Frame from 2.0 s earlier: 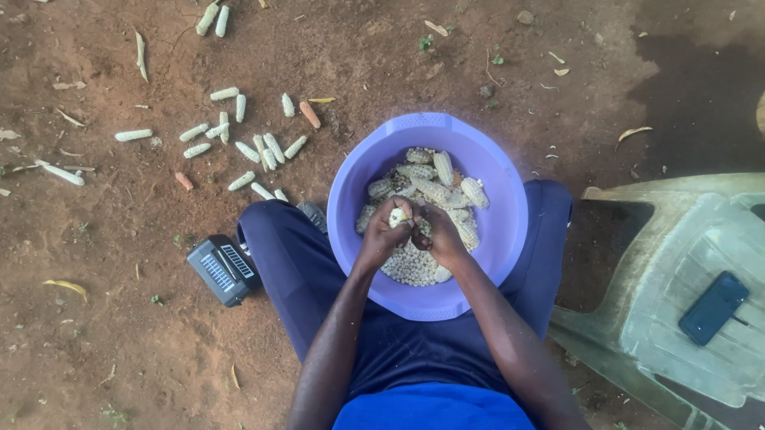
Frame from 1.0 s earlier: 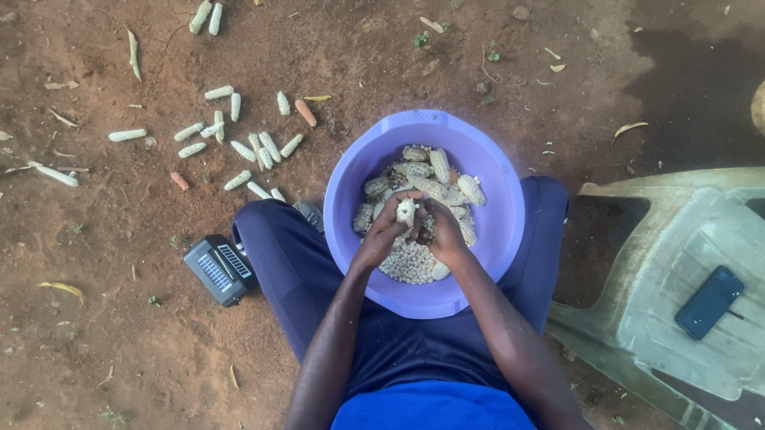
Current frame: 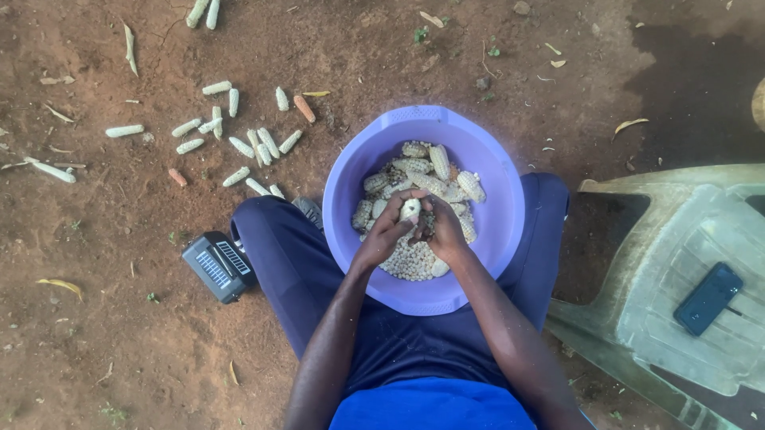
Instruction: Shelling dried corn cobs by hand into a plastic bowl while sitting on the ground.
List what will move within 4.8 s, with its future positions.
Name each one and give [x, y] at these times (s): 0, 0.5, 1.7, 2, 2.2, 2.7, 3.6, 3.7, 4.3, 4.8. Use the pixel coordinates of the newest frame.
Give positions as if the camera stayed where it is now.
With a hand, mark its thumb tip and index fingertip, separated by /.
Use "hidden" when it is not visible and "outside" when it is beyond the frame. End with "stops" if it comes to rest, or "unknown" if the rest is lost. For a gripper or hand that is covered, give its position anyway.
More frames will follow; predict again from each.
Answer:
left hand: [413, 216]/[424, 191] [425, 222]/[419, 196] [427, 218]/[415, 210] [423, 217]/[424, 212] stops
right hand: [426, 193]/[421, 205] [424, 192]/[415, 206] [419, 195]/[411, 210] [420, 196]/[416, 208] [416, 198]/[415, 213] [413, 205]/[399, 210] [413, 202]/[405, 213] [414, 200]/[406, 212] [415, 196]/[400, 207] [415, 201]/[402, 207]

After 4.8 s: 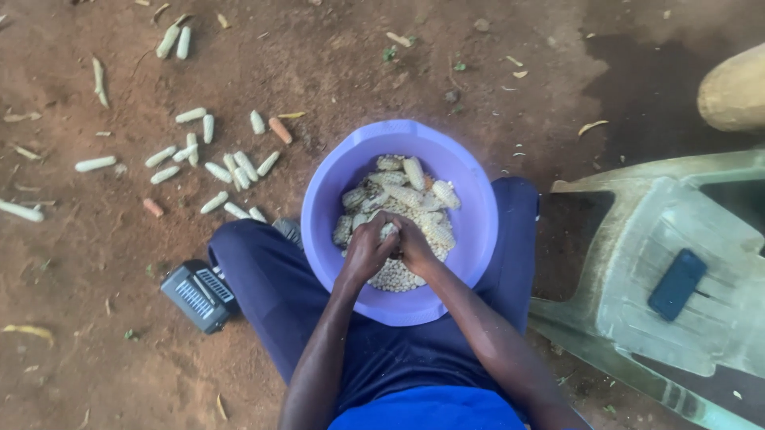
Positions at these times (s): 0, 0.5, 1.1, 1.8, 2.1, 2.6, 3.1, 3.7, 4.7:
left hand: [395, 234]/[400, 229] [395, 230]/[401, 230] [379, 229]/[391, 202] [396, 227]/[398, 238] [394, 230]/[405, 224] [390, 231]/[400, 225] [396, 228]/[401, 224] [394, 234]/[402, 221] [392, 233]/[397, 207]

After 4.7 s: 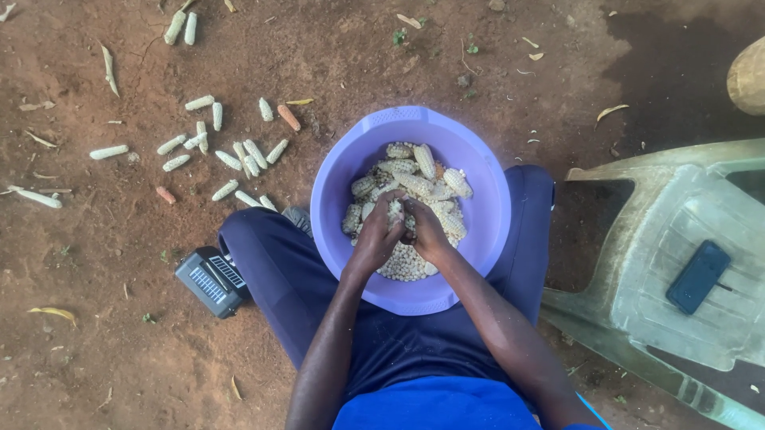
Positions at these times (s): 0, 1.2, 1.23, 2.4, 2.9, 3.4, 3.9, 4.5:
left hand: [402, 221]/[407, 195] [404, 217]/[398, 209] [404, 217]/[399, 208] [393, 218]/[396, 184] [401, 224]/[408, 205] [397, 231]/[411, 218] [397, 221]/[405, 189] [397, 218]/[384, 172]

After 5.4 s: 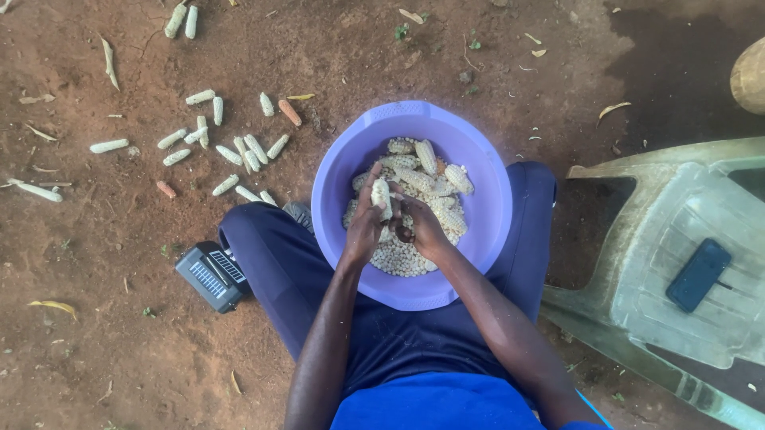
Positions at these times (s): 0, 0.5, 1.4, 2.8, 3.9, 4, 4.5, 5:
white dried corn cob: [381, 198] [390, 197] [369, 195] [398, 202] [387, 203] [387, 202] [381, 203] [378, 203]
left hand: [385, 206]/[378, 166] [401, 213]/[388, 171] [369, 200]/[367, 167] [397, 198]/[408, 184] [383, 190]/[388, 181] [380, 188]/[391, 180] [364, 193]/[400, 198] [359, 193]/[390, 198]
right hand: [400, 197]/[390, 210] [404, 200]/[392, 206] [396, 197]/[387, 204] [408, 194]/[394, 195] [391, 207]/[384, 212] [393, 207]/[385, 212] [387, 207]/[380, 217] [391, 207]/[384, 225]

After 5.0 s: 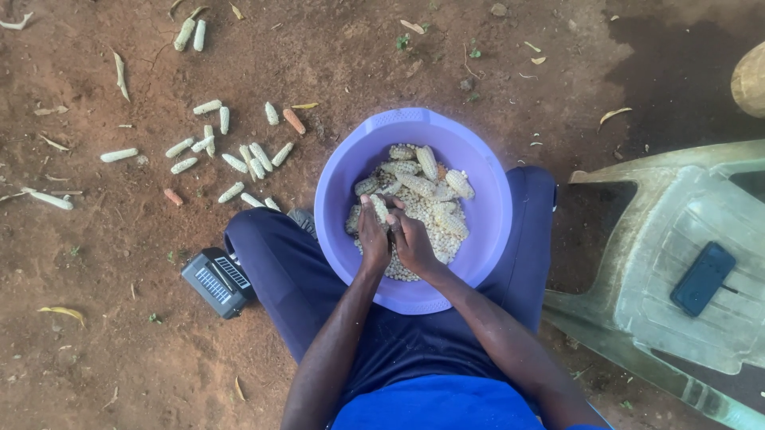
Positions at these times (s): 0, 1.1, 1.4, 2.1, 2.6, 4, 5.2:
white dried corn cob: [380, 209] [378, 207] [377, 211] [385, 213] [388, 214] [394, 218] [399, 224]
left hand: [361, 199]/[391, 204] [356, 188]/[376, 186] [360, 185]/[383, 191] [367, 196]/[390, 205] [375, 195]/[398, 208] [382, 198]/[405, 205] [390, 202]/[404, 203]
right hand: [392, 213]/[385, 231] [383, 226]/[382, 226] [384, 230]/[384, 221] [391, 216]/[383, 224] [398, 214]/[388, 220] [400, 212]/[388, 222] [411, 209]/[395, 224]

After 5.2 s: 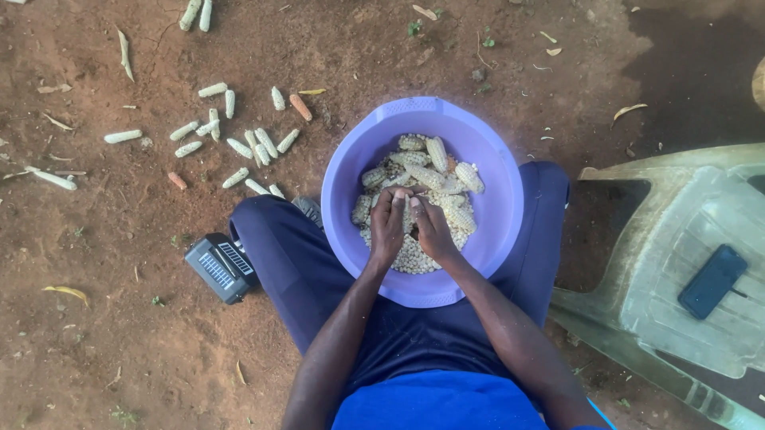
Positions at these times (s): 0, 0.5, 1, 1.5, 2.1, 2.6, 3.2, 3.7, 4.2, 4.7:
white dried corn cob: [406, 214] [405, 215] [403, 202] [403, 213] [400, 212] [402, 212] [345, 273] [243, 199] hidden hidden
purple plastic bowl: [422, 202] [422, 202] [422, 202] [422, 202] [422, 202] [422, 202] [422, 202] [440, 213] [414, 203] [417, 207]
left hand: [399, 191]/[413, 193] [399, 192]/[414, 195] [404, 195]/[413, 189] [389, 194]/[409, 192] [382, 193]/[403, 192] [389, 188]/[413, 190] [361, 280]/[335, 251] [268, 219]/[240, 212] [328, 232]/[331, 229] [341, 226]/[326, 223]
right hand: [420, 198]/[403, 214] [418, 197]/[409, 219] [417, 190]/[408, 207] [413, 197]/[400, 194] [412, 197]/[399, 202] [414, 201]/[407, 204] [418, 191]/[404, 209] [513, 200]/[497, 207] [501, 198]/[504, 167] [504, 200]/[508, 173]

